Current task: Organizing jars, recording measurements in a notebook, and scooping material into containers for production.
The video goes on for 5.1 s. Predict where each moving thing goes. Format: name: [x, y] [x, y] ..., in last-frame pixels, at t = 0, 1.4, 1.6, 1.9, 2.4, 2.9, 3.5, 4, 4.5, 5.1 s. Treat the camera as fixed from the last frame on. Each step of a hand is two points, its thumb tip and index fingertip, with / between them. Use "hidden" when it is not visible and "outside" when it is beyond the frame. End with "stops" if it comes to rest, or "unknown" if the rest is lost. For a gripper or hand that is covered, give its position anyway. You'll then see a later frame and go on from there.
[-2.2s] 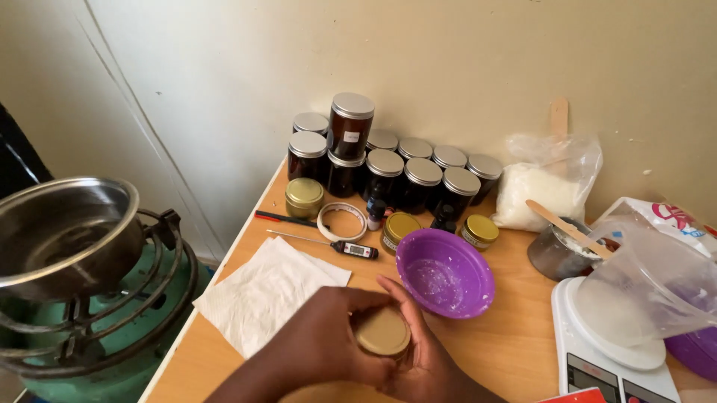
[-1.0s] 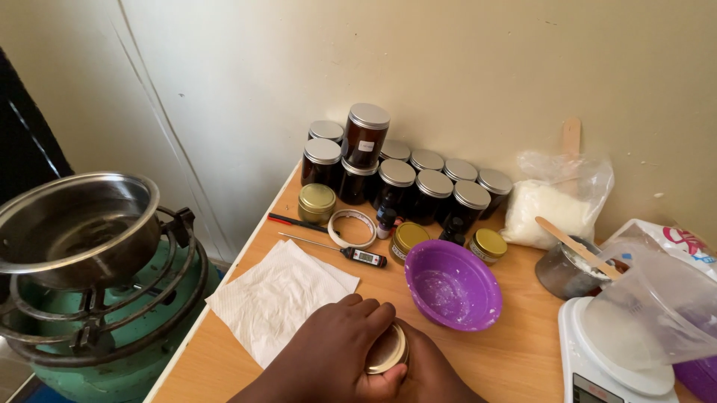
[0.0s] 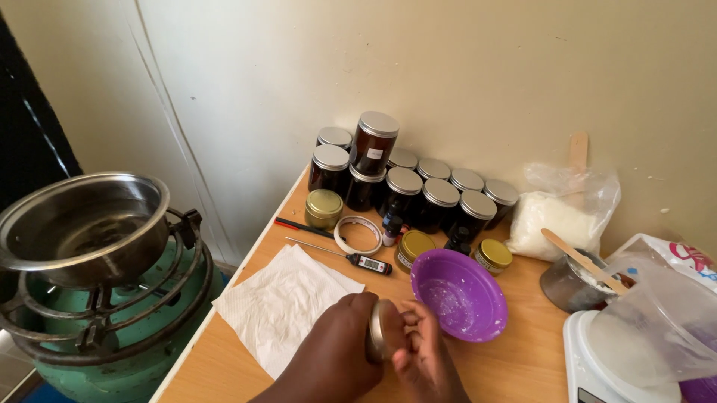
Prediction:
gold tin lid: [384, 330] hidden [405, 361] [400, 352] [410, 364] [398, 350] [405, 358] [540, 334] [459, 334] [387, 335]
round tin of white wax: [372, 334] hidden [388, 372] [394, 378] [403, 386] [390, 369] [396, 375] [413, 385] [406, 392] [398, 400]
right hand: [399, 356]/[395, 304] [394, 395]/outside [430, 384]/[396, 333] [388, 363]/[384, 335] [425, 378]/[392, 359] [393, 353]/[386, 341] [411, 368]/[391, 348] [593, 317]/[507, 290] [479, 300]/[420, 302] [423, 326]/[400, 309]

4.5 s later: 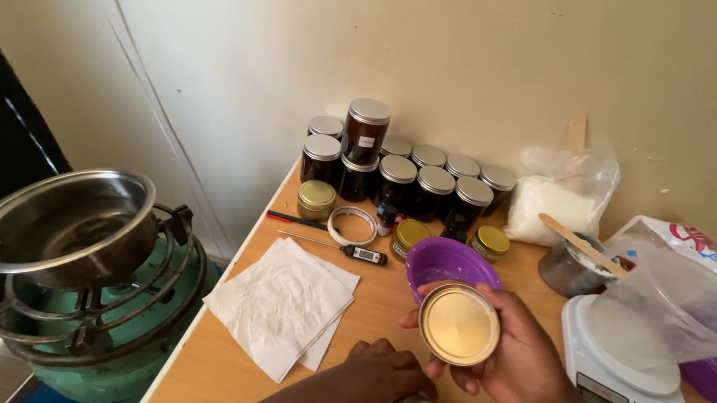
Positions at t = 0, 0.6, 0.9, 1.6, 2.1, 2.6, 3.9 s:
gold tin lid: [459, 325] [386, 328] [358, 318] [364, 379] [357, 287] [323, 191] [319, 195]
wooden craft stick: [583, 245] [583, 245] [583, 245] [583, 245] [583, 245] [583, 245] [598, 259]
left hand: outside/[436, 390] [418, 376]/[393, 277] [386, 346]/[373, 303] [360, 398]/[384, 369] [362, 315]/[352, 260] [341, 203]/[309, 178] outside/[436, 373]
right hand: [480, 289]/[420, 292] [424, 317]/[401, 301] [384, 393]/[383, 347] outside/[404, 399] outside/[395, 402] outside/[373, 390] [548, 233]/[539, 234]

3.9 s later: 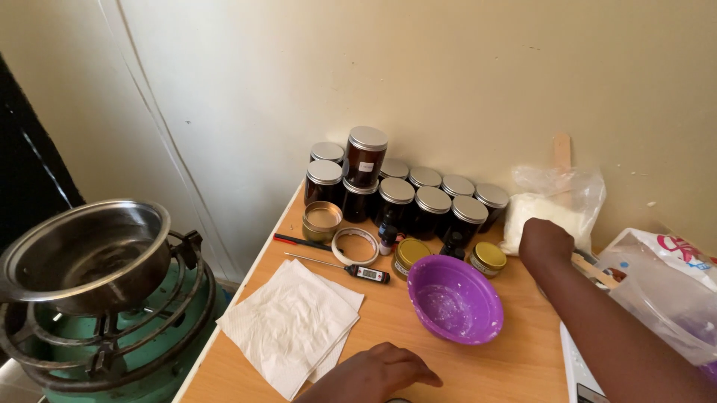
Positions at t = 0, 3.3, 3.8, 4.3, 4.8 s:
wooden craft stick: [590, 270] [659, 165] [509, 316] [499, 344] [499, 344]
white paper napkin: [288, 325] [288, 325] [276, 315] [257, 318] [297, 288]
left hand: outside/[438, 383] [343, 298]/[336, 308] [332, 338]/[324, 346] [320, 296]/[301, 321] [257, 250]/[265, 253]
right hand: [541, 246]/[533, 247] outside/[650, 176] [568, 312]/[532, 304] [561, 312]/[543, 317] [401, 321]/[390, 295]

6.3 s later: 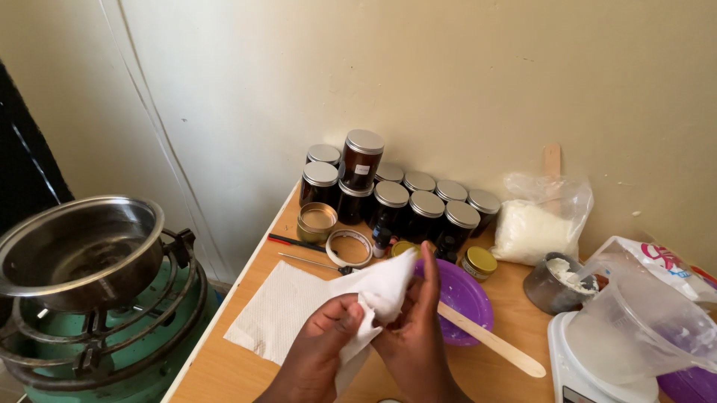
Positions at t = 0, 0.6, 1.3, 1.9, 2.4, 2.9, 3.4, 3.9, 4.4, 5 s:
white paper napkin: [373, 297] [349, 341] [321, 292] [312, 330] [326, 327] [307, 286] [335, 315] [321, 320] [327, 304] [366, 291]
left hand: [354, 305]/[367, 303] [354, 313]/[355, 306] [301, 287]/[324, 279] [308, 290]/[301, 317] [312, 291]/[329, 294] [287, 284]/[306, 270] [324, 290]/[342, 293] [290, 282]/[290, 324] [315, 288]/[336, 298] [369, 310]/[377, 318]
right hand: [355, 320]/[422, 249] [345, 367]/[337, 315] [338, 346]/[315, 316] [337, 367]/[345, 369] [335, 336]/[347, 353] [334, 331]/[338, 317] [339, 332]/[332, 327] [328, 371]/[300, 367] [319, 363]/[306, 330] [368, 306]/[369, 320]

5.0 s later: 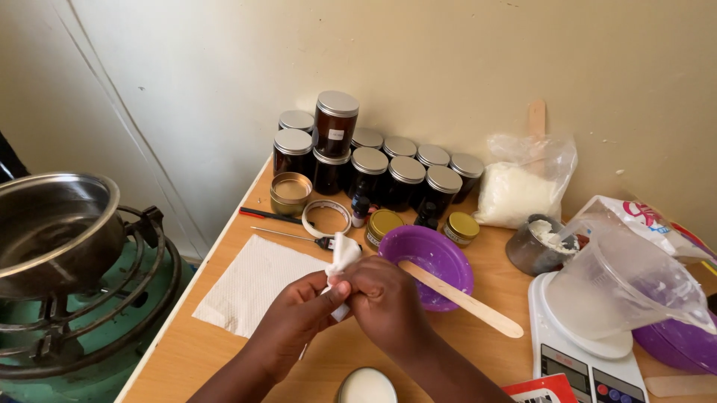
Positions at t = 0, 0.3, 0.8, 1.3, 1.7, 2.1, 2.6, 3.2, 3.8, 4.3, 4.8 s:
wooden craft stick: [460, 299] [460, 299] [460, 299] [460, 299] [460, 299] [460, 299] [460, 299] [460, 299] [459, 298] [459, 297] [461, 274]
white paper napkin: [342, 265] [335, 263] [315, 259] [321, 281] [327, 280] [322, 270] [334, 289] [312, 273] [298, 281] [289, 283] [289, 283]
left hand: [346, 284]/[356, 292] [339, 278]/[349, 275] [301, 252]/[299, 242] [281, 249]/[301, 240] [305, 259]/[306, 243] [301, 251]/[297, 235] [273, 254]/[306, 245] [314, 279]/[321, 265] [310, 286]/[282, 246] [352, 352]/[354, 266] outside/[387, 369]
right hand: [345, 280]/[347, 295] [344, 282]/[322, 272] [344, 273]/[352, 263] [349, 270]/[332, 255] [346, 272]/[344, 247] [350, 272]/[345, 243] [356, 282]/[359, 290] [347, 276]/[334, 263] [396, 258]/[373, 262] [485, 321]/[497, 284] [488, 288]/[490, 275]

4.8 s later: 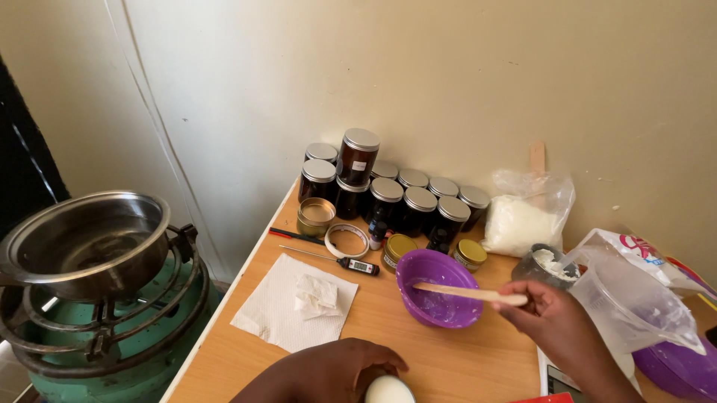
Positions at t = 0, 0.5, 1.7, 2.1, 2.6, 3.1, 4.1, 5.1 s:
round tin of white wax: [389, 393] [396, 353] [395, 346] stops
wooden craft stick: [470, 293] [493, 282] [482, 330] [478, 330] [471, 332] [488, 327] [461, 332] [485, 325]
left hand: outside/[406, 374] [403, 391]/[391, 340] [401, 373]/[397, 331] [394, 381]/[396, 330] [394, 388]/[395, 334] [391, 384]/[395, 334] [392, 387]/[397, 333] [386, 375]/[402, 343]
right hand: [495, 307]/[497, 295] [537, 281]/[520, 273] [522, 307]/[524, 296] [519, 305]/[519, 297] [511, 308]/[509, 304] [530, 308]/[532, 298] [502, 309]/[498, 306] [530, 305]/[525, 299]

